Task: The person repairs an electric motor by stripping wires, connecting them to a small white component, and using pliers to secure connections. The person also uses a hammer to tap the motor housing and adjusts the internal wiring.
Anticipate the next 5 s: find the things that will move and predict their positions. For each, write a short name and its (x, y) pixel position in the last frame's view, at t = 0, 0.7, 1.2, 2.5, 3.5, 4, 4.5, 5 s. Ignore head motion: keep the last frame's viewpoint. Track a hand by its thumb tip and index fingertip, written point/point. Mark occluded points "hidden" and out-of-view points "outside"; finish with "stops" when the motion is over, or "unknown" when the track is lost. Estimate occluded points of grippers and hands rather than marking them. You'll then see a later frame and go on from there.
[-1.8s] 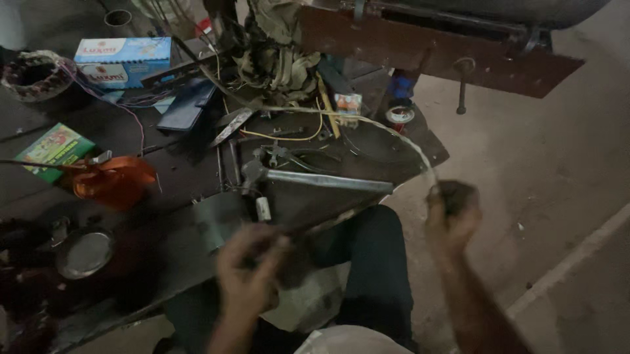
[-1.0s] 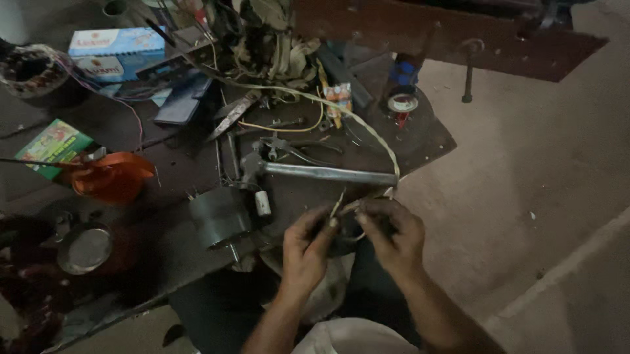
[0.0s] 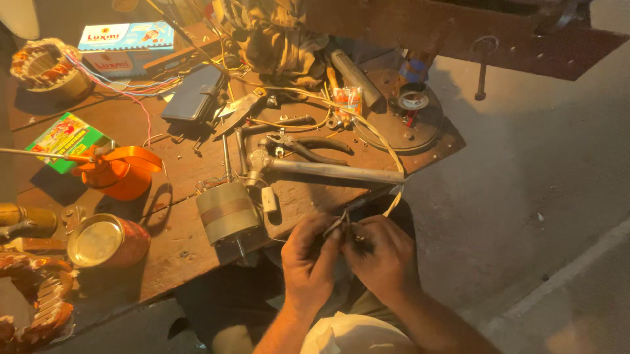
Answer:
twisted pale electric cord: (379, 138) (363, 135) (372, 132) (397, 173) (367, 122) (320, 131) stops
grey cylindrical electric motor: (227, 211) (227, 211) (227, 211) (227, 211) (227, 211) (227, 211) (222, 218) (217, 240)
left hand: (336, 237)/(336, 223) (330, 250)/(326, 238) (328, 252)/(333, 240) (393, 282)/(382, 238) (330, 297)/(325, 287) (231, 264)/(204, 256) (248, 237)/(186, 195) (212, 284)/(212, 215)
right hand: (346, 231)/(358, 228) (348, 232)/(340, 216) (347, 252)/(345, 237) (503, 194)/(497, 199) (463, 115)/(466, 110) (373, 202)/(384, 200) (292, 255)/(282, 239) (335, 236)/(331, 224)

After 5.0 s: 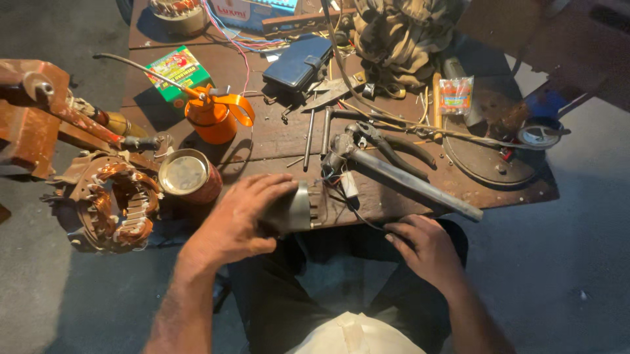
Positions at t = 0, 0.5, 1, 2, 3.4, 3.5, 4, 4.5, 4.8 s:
left hand: (271, 245)/(291, 183) (275, 241)/(297, 193) (297, 234)/(280, 195) (305, 239)/(285, 196) (301, 232)/(273, 195) (302, 232)/(272, 196) (313, 224)/(280, 202) (312, 231)/(280, 208) (313, 233)/(280, 208)
right hand: (389, 239)/(388, 226) (366, 197)/(365, 186) (302, 119)/(289, 108) (388, 139)/(380, 130) (344, 232)/(336, 214) (341, 233)/(334, 212) (344, 209)/(333, 195) (429, 174)/(432, 169) (445, 163)/(442, 149)

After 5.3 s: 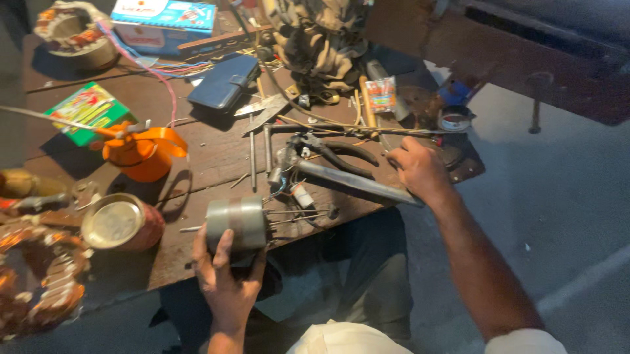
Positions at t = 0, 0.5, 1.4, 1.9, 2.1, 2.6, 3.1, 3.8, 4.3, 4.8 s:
right hand: (396, 166)/(391, 158) (316, 218)/(309, 209) (277, 213)/(276, 201) (267, 218)/(265, 203) (303, 214)/(298, 195) (391, 166)/(384, 152) (311, 213)/(312, 206) (277, 218)/(275, 207) (274, 216)/(273, 206) (269, 224)/(271, 207)

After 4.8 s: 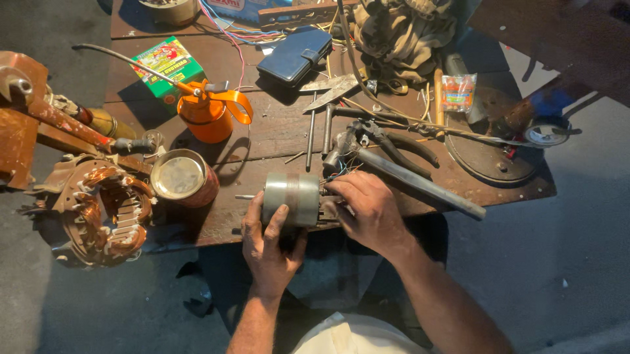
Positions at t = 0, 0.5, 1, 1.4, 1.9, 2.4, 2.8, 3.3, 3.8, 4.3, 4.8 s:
metal-handled hammer: (408, 178) (408, 178) (408, 178) (408, 178) (408, 178) (408, 178) (408, 178) (408, 178) (396, 173) (401, 183) (401, 183)
right hand: (325, 202)/(330, 186) (329, 200)/(332, 184) (327, 202)/(332, 183) (329, 201)/(329, 185) (327, 200)/(327, 186) (328, 199)/(327, 186) (328, 198)/(328, 185) (342, 203)/(339, 183) (411, 169)/(412, 159) (419, 126)/(413, 109) (400, 115)/(392, 100)

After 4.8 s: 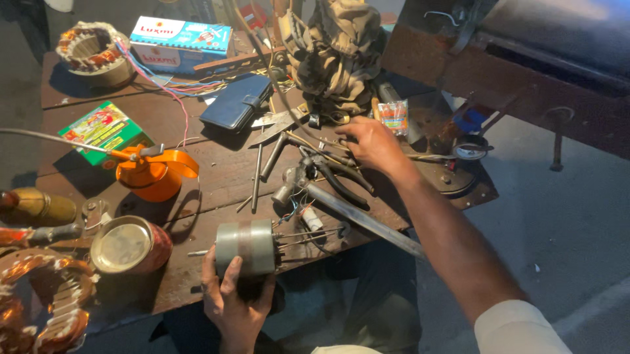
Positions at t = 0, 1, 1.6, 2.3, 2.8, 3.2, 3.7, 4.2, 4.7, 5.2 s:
left hand: (275, 274)/(237, 259) (274, 261)/(226, 235) (258, 259)/(212, 237) (260, 257)/(211, 234) (260, 261)/(210, 235) (259, 255)/(208, 229) (262, 262)/(209, 233) stops
right hand: (348, 145)/(338, 132) (297, 286)/(295, 284) (288, 261)/(287, 257) (323, 246)/(323, 231) (366, 143)/(368, 136) (370, 145)/(374, 139) (303, 273)/(301, 260) (283, 268)/(277, 256) (281, 268)/(277, 256) (270, 270)/(276, 261)

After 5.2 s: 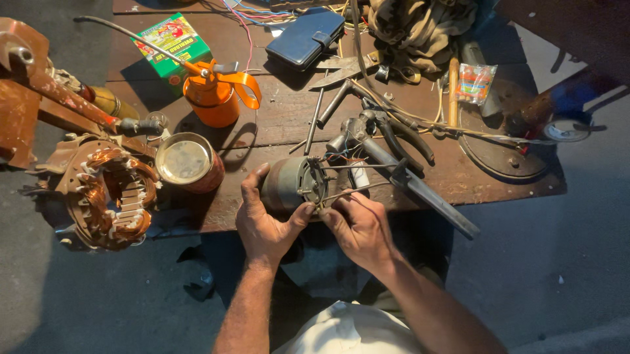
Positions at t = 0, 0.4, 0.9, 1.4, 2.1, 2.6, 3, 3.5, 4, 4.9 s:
grey cylindrical electric motor: (294, 185) (294, 186) (293, 184) (293, 186) (292, 184) (292, 184) (293, 184) (293, 185) (297, 195) (314, 197)
black-handled pliers: (401, 136) (401, 136) (401, 136) (401, 136) (401, 136) (401, 136) (401, 136) (401, 136) (401, 133) (370, 242)
left hand: (315, 206)/(266, 168) (314, 206)/(265, 168) (315, 204)/(264, 166) (313, 206)/(264, 167) (314, 207)/(263, 168) (314, 209)/(262, 169) (313, 208)/(262, 168) (313, 206)/(263, 167) (322, 215)/(273, 172) (334, 230)/(304, 176)
right hand: (321, 216)/(326, 209) (329, 226)/(332, 220) (322, 249)/(336, 236) (325, 239)/(335, 232) (323, 214)/(319, 210) (322, 210)/(318, 207) (326, 212)/(324, 213) (380, 166)/(396, 160) (403, 146)/(417, 139) (376, 265)/(375, 238)

